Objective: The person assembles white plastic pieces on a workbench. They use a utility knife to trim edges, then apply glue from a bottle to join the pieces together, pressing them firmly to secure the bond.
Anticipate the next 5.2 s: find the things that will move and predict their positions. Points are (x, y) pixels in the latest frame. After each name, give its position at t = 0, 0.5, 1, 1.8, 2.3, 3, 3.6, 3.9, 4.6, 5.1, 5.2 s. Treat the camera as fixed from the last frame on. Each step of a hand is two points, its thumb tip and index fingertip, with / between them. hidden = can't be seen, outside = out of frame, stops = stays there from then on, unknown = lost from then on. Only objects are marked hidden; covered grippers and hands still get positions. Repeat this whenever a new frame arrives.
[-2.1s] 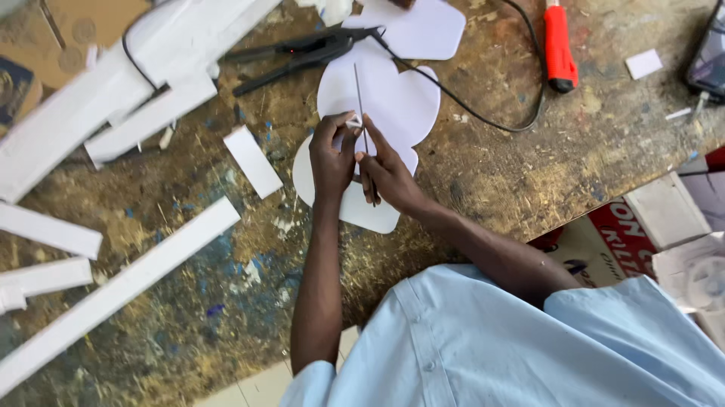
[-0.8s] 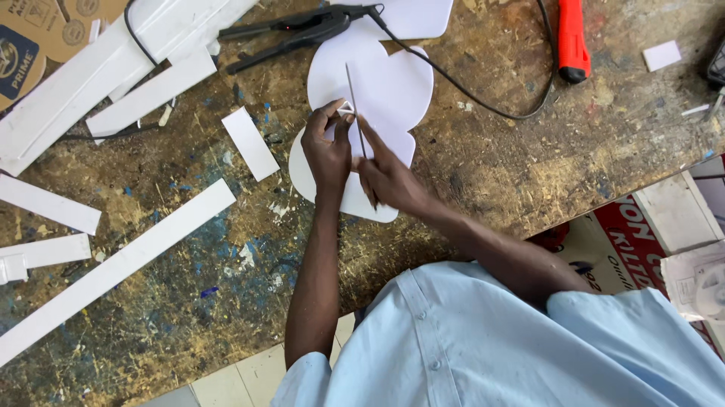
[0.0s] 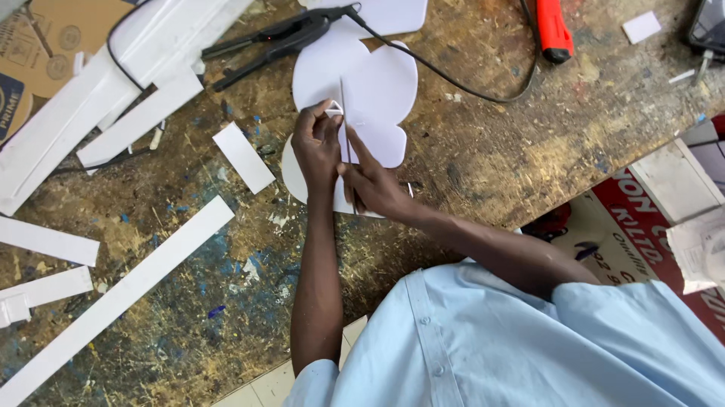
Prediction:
flat metal file: (346, 133) (346, 131) (348, 123) (347, 119) (344, 113) (353, 138) (374, 126) (362, 125) (344, 123) (337, 117) (342, 131)
right hand: (343, 166)/(348, 129) (347, 175)/(352, 129) (355, 165)/(351, 125) (347, 159)/(349, 123) (346, 159)/(346, 118) (361, 179)/(353, 137) (394, 163)/(379, 128) (388, 148)/(379, 140) (353, 145)/(343, 130) (338, 131)/(334, 126) (348, 154)/(342, 130)

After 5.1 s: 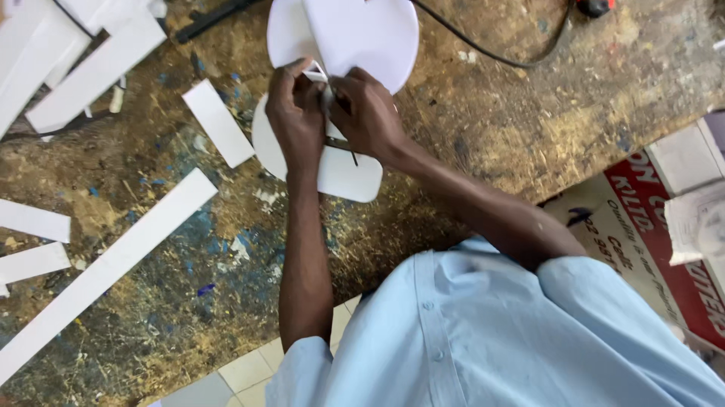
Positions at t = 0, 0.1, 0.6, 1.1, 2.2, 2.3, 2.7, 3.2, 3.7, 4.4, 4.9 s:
flat metal file: (328, 81) (335, 100) (405, 37) (349, 73) (325, 86) (327, 83) (332, 87) (319, 98) (344, 70) (339, 75) (324, 84)
white plastic letter cutout: (346, 52) (345, 52) (337, 53) (336, 55) (313, 50) (314, 49) (319, 56) (318, 50) (319, 58) (317, 65) (314, 69)
left hand: (314, 80)/(309, 61) (312, 81)/(311, 57) (295, 85)/(299, 58) (303, 73)/(308, 64) (305, 73)/(306, 69) (306, 73)/(303, 71) (303, 84)/(303, 77) (307, 83)/(302, 79) (303, 81)/(302, 87) (305, 85)/(302, 90) (306, 87)/(300, 95)
right hand: (330, 99)/(325, 92) (342, 127)/(335, 98) (425, 42)/(411, 36) (373, 57)/(370, 58) (342, 63)/(329, 79) (343, 63)/(333, 74) (364, 62)/(347, 71) (324, 94)/(320, 84) (363, 50)/(366, 49) (348, 56)/(352, 59) (343, 42)/(335, 71)

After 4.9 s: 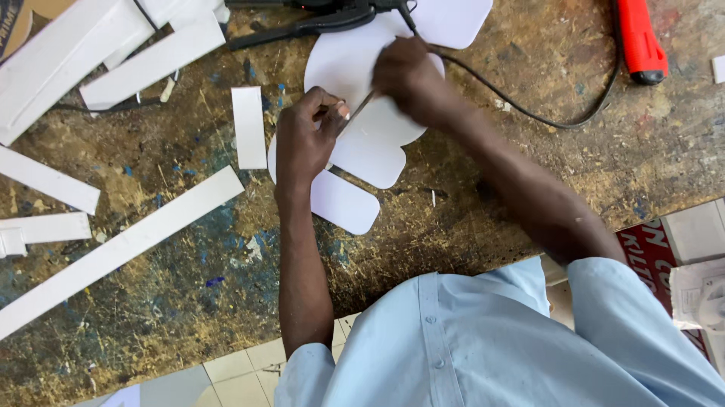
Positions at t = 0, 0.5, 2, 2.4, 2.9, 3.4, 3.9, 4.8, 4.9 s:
flat metal file: (365, 103) (352, 112) (364, 112) (362, 115) (344, 127) (360, 130) (371, 136) (381, 132) (370, 131)
white plastic letter cutout: (360, 90) (352, 93) (365, 92) (366, 91) (361, 93) (363, 99) (364, 105) stops
left hand: (351, 106)/(342, 111) (345, 108)/(339, 113) (334, 112)/(343, 109) (332, 109)/(344, 110) (330, 109)/(342, 108) (338, 109)/(332, 115) (339, 106)/(335, 115) (338, 109)/(336, 115) (338, 112)/(334, 120)
right hand: (390, 68)/(378, 93) (354, 100)/(359, 102) (381, 90)/(384, 97) (376, 100)/(382, 98) (353, 126)/(361, 126) (381, 133)/(385, 136) (391, 140)/(393, 140) (400, 134)/(409, 140) (385, 130)/(394, 134)

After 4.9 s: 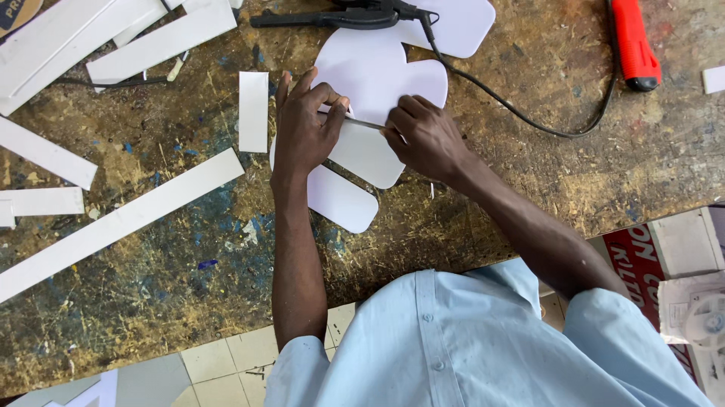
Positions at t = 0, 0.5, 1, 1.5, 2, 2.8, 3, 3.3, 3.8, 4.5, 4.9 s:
flat metal file: (374, 125) (375, 130) (381, 130) (378, 129) (436, 54) (549, 29) stops
left hand: (344, 102)/(340, 111) (349, 101)/(343, 108) (348, 101)/(342, 109) (347, 90)/(335, 112) (338, 100)/(317, 64) (348, 138)/(310, 101) (355, 144)/(314, 105) (365, 137)/(329, 104) (435, 216)/(437, 168) (296, 101)/(310, 82) (376, 194)/(382, 161)
right hand: (389, 125)/(397, 128) (386, 133)/(397, 132) (398, 132)/(406, 135) (392, 129)/(397, 135) (470, 71)/(462, 87) (384, 132)/(384, 83) (372, 123)/(374, 59) (361, 144)/(359, 98) (434, 85)/(423, 62) (344, 259)/(318, 201) (369, 209)/(367, 206)

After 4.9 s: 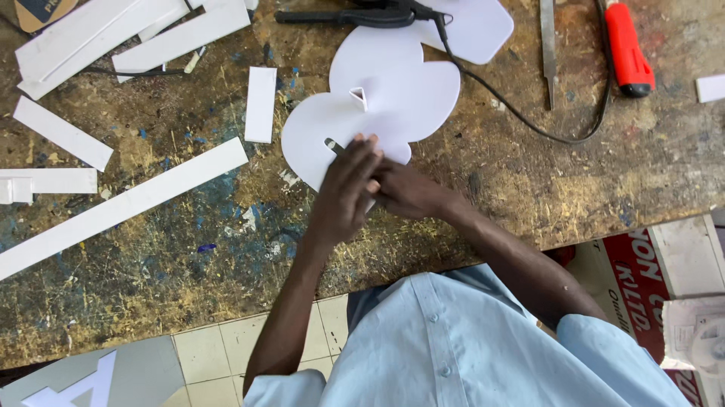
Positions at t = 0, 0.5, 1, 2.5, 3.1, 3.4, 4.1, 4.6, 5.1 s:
white plastic letter cutout: (383, 96) (383, 96) (392, 87) (398, 77) (404, 79) (408, 74) stops
long white plastic strip: (100, 219) (100, 219) (100, 219) (100, 219) (96, 224) (129, 188) (223, 160) (221, 155) (212, 116)
left hand: (377, 183)/(384, 150) (429, 206)/(434, 132) (389, 123)/(354, 76) (251, 151)/(210, 122) (269, 143)/(266, 133) (325, 136)/(328, 125) (357, 99)/(352, 54) (426, 156)/(432, 139) (323, 101)/(350, 78)
right hand: (371, 200)/(369, 198) (395, 146)/(400, 112) (411, 134)/(414, 94) (430, 104)/(433, 61) (431, 114)/(426, 99) (453, 100)/(450, 119) (437, 97)/(428, 90) (465, 74)/(463, 78) (453, 97)/(455, 94)

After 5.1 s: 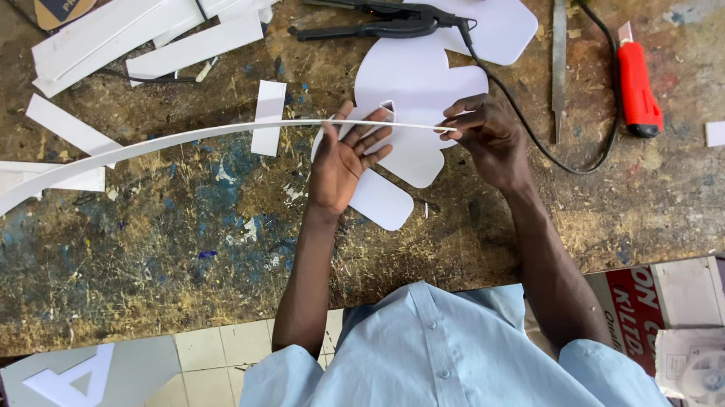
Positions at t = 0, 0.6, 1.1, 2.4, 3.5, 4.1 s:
long white plastic strip: (215, 131) (243, 170) (259, 163) (212, 193) (182, 198) (163, 204)
black corded heating tongs: (387, 19) (387, 19) (387, 19) (387, 19) (372, 48) (402, 27)
left hand: (324, 126)/(353, 103) (354, 159)/(349, 121) (370, 163)/(370, 126) (377, 173)/(387, 162) (403, 178)/(413, 153) (347, 209)/(356, 190)
right hand: (453, 129)/(455, 126) (485, 109)/(467, 109) (427, 146)/(448, 90) (400, 167)/(397, 163) (407, 59)/(401, 21) (464, 49)/(463, 11)

